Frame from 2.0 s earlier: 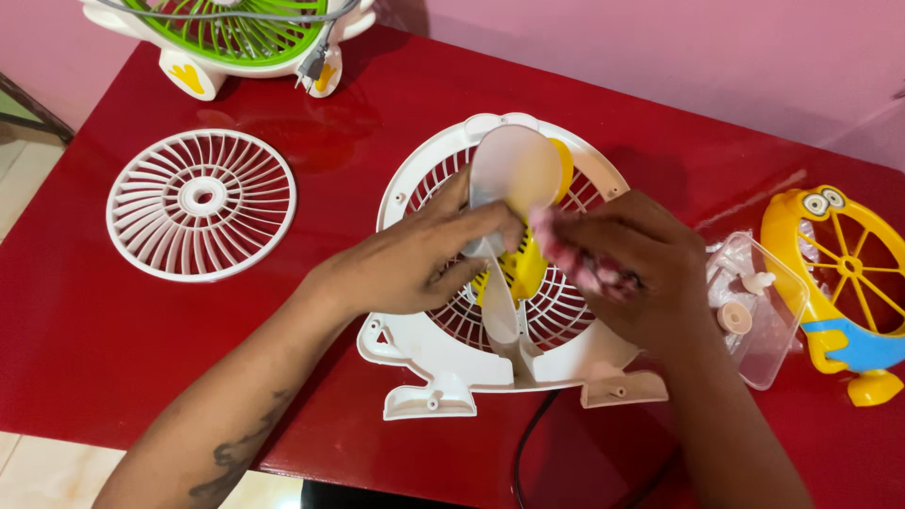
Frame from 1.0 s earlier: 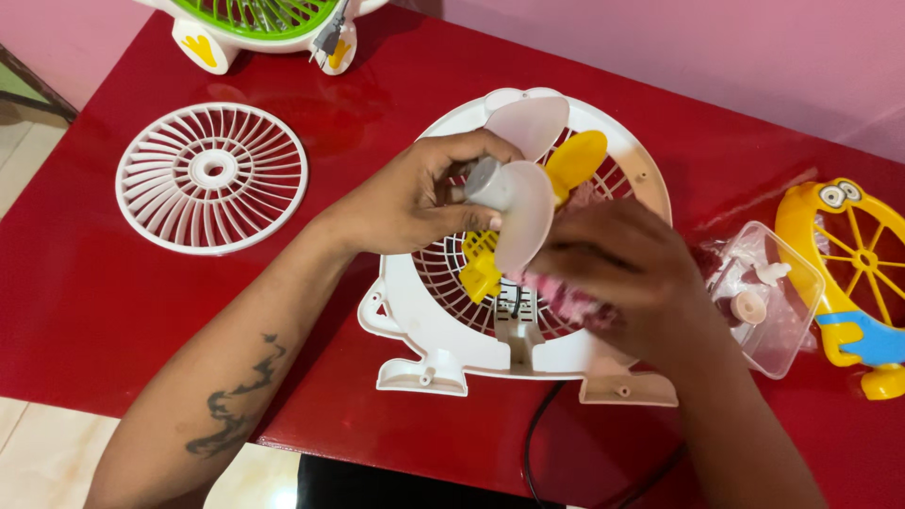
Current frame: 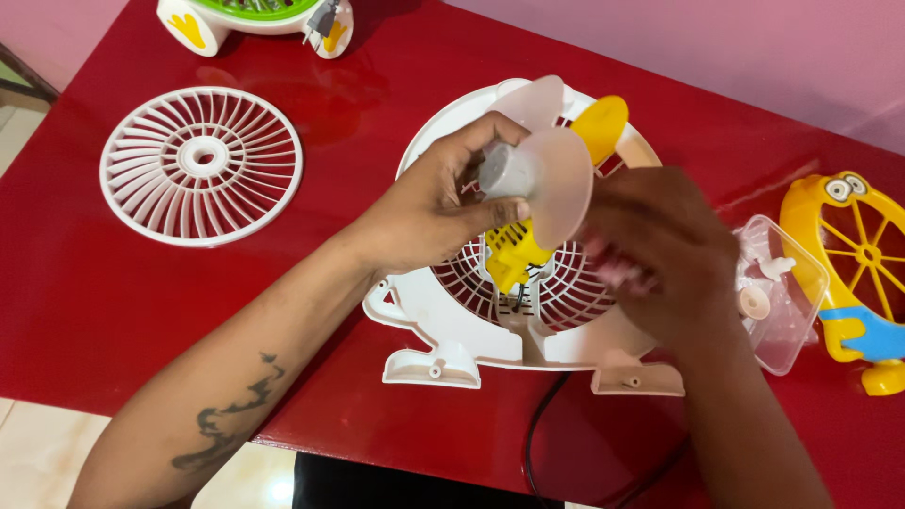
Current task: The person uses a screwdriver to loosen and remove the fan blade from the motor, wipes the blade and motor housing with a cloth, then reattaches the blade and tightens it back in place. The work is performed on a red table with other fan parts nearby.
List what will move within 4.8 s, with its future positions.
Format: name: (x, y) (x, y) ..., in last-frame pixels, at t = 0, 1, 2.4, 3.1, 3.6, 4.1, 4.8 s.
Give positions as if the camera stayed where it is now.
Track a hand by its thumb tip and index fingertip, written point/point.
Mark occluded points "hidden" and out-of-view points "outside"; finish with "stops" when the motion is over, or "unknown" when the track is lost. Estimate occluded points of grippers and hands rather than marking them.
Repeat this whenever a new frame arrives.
pink striped cloth: (617, 266) (615, 243) (566, 286) (580, 289) (564, 299) (550, 293) (577, 310)
left hand: (530, 212)/(531, 160) (526, 211)/(533, 161) (531, 197)/(530, 156) (522, 188)/(508, 139) (514, 204)/(514, 146) (514, 214)/(520, 161) (516, 212)/(527, 156)
right hand: (597, 237)/(576, 202) (598, 223)/(578, 195) (554, 288)/(533, 249) (585, 290)/(550, 255) (577, 309)/(549, 263) (568, 283)/(544, 248) (587, 319)/(557, 274)

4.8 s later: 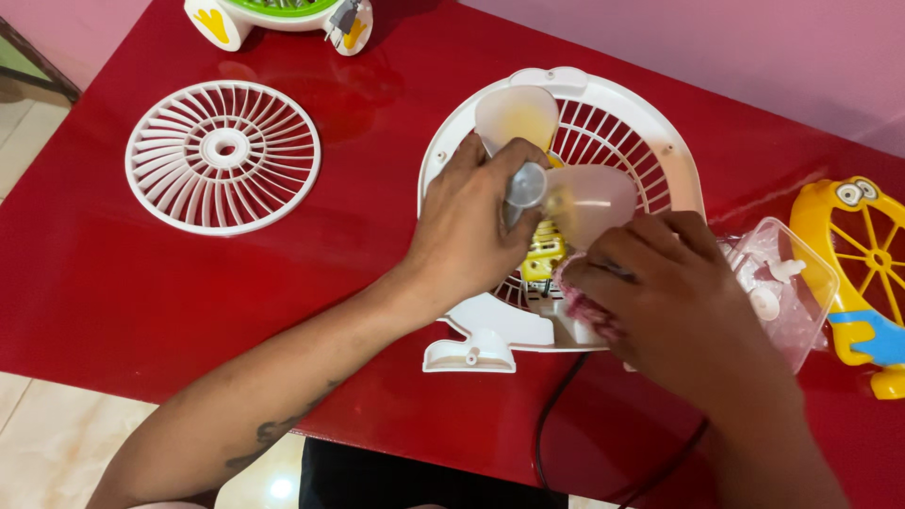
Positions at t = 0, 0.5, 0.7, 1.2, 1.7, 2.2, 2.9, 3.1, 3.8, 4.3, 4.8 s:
translucent fan blade with yellow motor: (543, 184) (543, 188) (545, 199) (554, 190) (581, 202) (580, 206) (596, 235) (597, 228) (570, 162) (485, 89) (520, 106)
pink striped cloth: (588, 308) (614, 270) (585, 273) (590, 276) (705, 216) (659, 229) (696, 219) (701, 217) (672, 195) (654, 190) (635, 206)
left hand: (529, 211)/(542, 157) (524, 217)/(544, 163) (534, 232)/(557, 181) (539, 237)/(573, 182) (526, 236)/(576, 209) (534, 236)/(576, 209) (548, 251)/(588, 247) (558, 248)/(594, 234) (540, 203)/(562, 142) (470, 93)/(459, 35) (513, 135)/(518, 70)
right hand: (597, 318)/(569, 273) (615, 261)/(605, 223) (585, 229)/(579, 223) (590, 240)/(580, 225) (687, 188)/(693, 165) (635, 218)/(633, 181) (677, 180)/(691, 182) (677, 172)/(684, 158) (713, 163)/(705, 136) (634, 179)/(686, 139) (637, 193)/(646, 159)

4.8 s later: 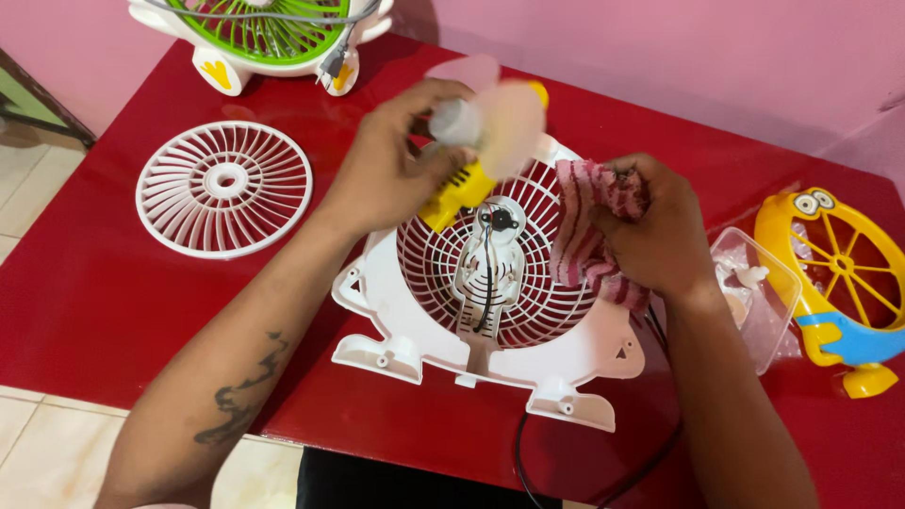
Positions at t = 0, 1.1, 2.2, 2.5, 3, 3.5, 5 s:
translucent fan blade with yellow motor: (475, 134) (429, 120) (419, 163) (417, 166) (416, 172) (430, 189) (418, 159)
pink striped cloth: (594, 223) (623, 187) (756, 210) (697, 443) (615, 388) (672, 199) (545, 338)
white fan rear housing with cord: (495, 276) (525, 267) (553, 265) (544, 272) (530, 247) (480, 188) (512, 186)
left hand: (471, 161)/(471, 103) (428, 110)/(432, 102) (405, 171)/(403, 144) (404, 176)/(396, 147) (409, 186)/(392, 150) (421, 197)/(405, 171) (412, 174)/(385, 141)
right hand: (595, 211)/(601, 179) (616, 169)/(615, 152) (772, 209)/(758, 197) (733, 372)/(735, 339) (640, 307)/(686, 287) (596, 263)/(621, 259) (597, 270)/(606, 256)

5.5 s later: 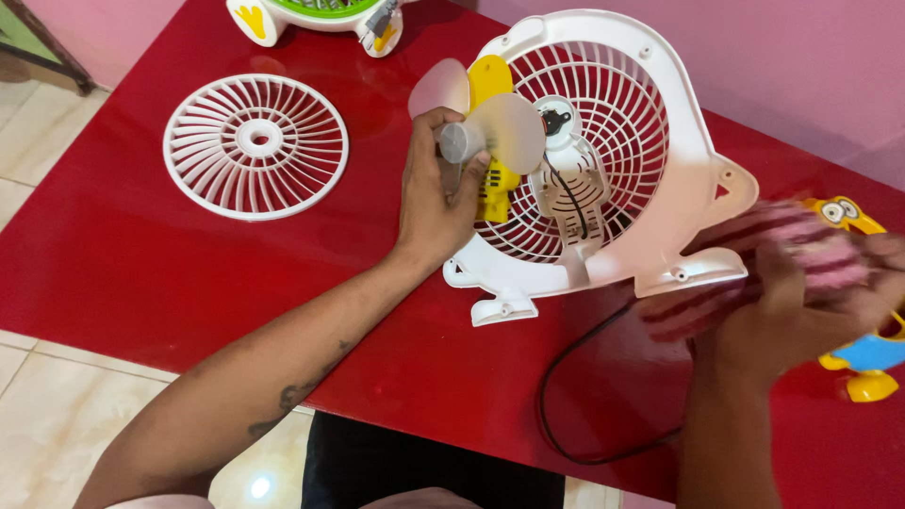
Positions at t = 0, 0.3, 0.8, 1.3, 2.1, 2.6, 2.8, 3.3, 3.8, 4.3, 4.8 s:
translucent fan blade with yellow motor: (481, 139) (500, 139) (541, 156) (584, 203) (608, 229) (612, 242) (609, 243) (611, 244) (583, 237) (586, 184) (569, 115)
pink striped cloth: (778, 257) (798, 261) (638, 199) (658, 155) (678, 173) (669, 179) (663, 216) (673, 191) (632, 211) (678, 182) (595, 193)
left hand: (483, 155)/(457, 120) (496, 168)/(474, 127) (532, 197)/(529, 146) (549, 234)/(573, 199) (571, 243)/(596, 233) (567, 263)/(601, 253) (565, 260)/(603, 257) (567, 263)/(604, 251) (562, 237)/(590, 218) (563, 211)/(592, 152) (561, 132)/(554, 82)
right hand: (807, 261)/(828, 258) (823, 255)/(869, 241) (612, 252)/(596, 212) (642, 187)/(642, 148) (660, 173)/(675, 148) (652, 172)/(643, 150) (647, 218)/(635, 176) (669, 195)/(669, 160) (618, 232)/(626, 180) (699, 181)/(705, 162) (583, 243)/(577, 201)

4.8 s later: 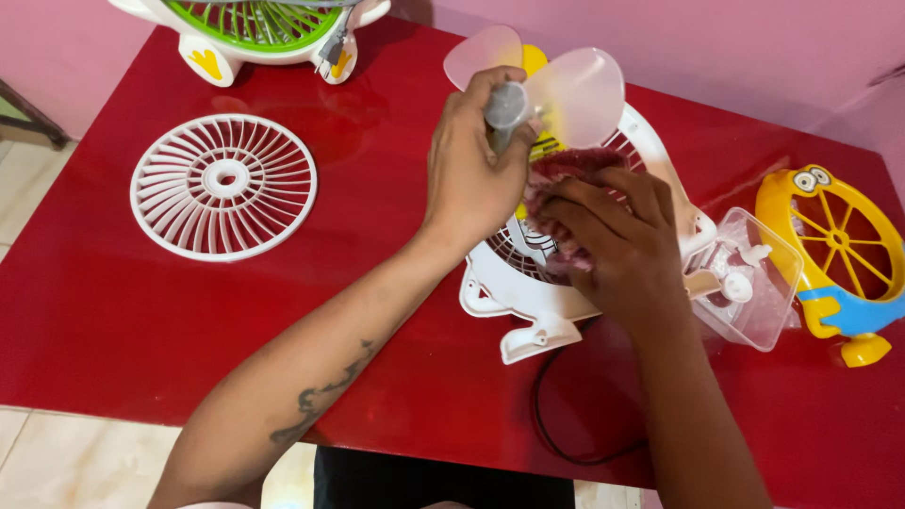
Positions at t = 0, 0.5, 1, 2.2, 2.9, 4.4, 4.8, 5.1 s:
translucent fan blade with yellow motor: (534, 110) (514, 110) (522, 118) (534, 116) (569, 148) (566, 193) (566, 204) (573, 209)
pink striped cloth: (568, 191) (571, 192) (587, 218) (588, 198) (782, 241) (685, 182) (688, 191) (683, 192)
left hand: (528, 128)/(514, 77) (516, 124)/(494, 84) (518, 131)/(496, 93) (522, 128)/(493, 92) (543, 160)/(543, 114) (543, 194)/(547, 151) (544, 208)/(544, 169) (566, 228)/(546, 161)
right hand: (562, 243)/(550, 201) (577, 222)/(555, 198) (564, 216)/(576, 194) (549, 204)/(583, 162) (799, 171)/(811, 152) (641, 186)/(676, 171) (631, 202)/(665, 185) (632, 197)/(669, 184)

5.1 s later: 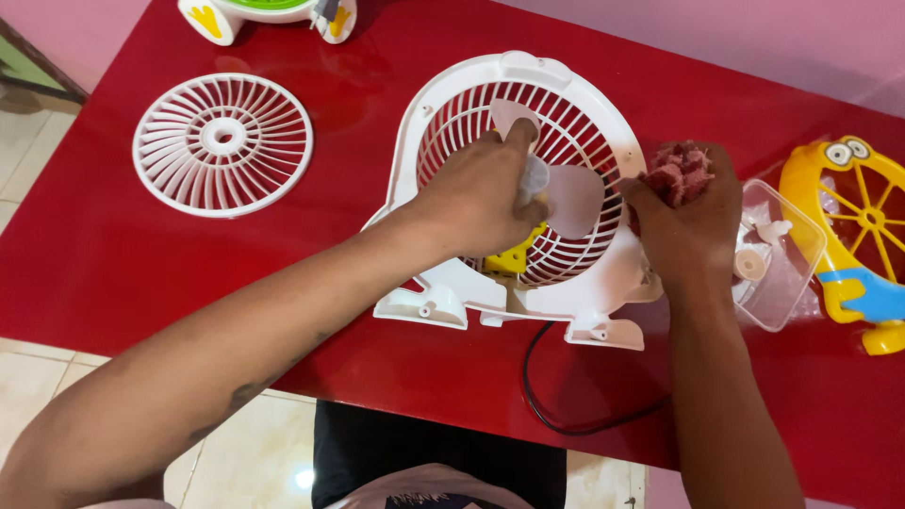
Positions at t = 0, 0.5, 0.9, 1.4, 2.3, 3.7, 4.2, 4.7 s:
translucent fan blade with yellow motor: (540, 191) (471, 151) stops
pink striped cloth: (676, 175) (646, 162) (504, 201) (487, 214) (460, 213) (478, 201) (491, 226) (549, 215)
white fan rear housing with cord: (515, 204) (514, 210) (529, 197) (534, 195) (526, 193) (530, 198) (538, 197) (542, 195)
left hand: (547, 213)/(529, 144) (409, 205)/(417, 172) (416, 188)/(437, 162) (428, 216)/(435, 147) (375, 190)/(437, 149) (445, 276)/(429, 182) (446, 270)/(429, 179) (442, 267)/(432, 179)
right hand: (622, 181)/(662, 166) (625, 184)/(655, 141) (464, 274)/(433, 252) (454, 255)/(435, 229) (451, 217)/(426, 210) (450, 212)/(427, 195) (467, 252)/(447, 245) (550, 294)/(498, 285)

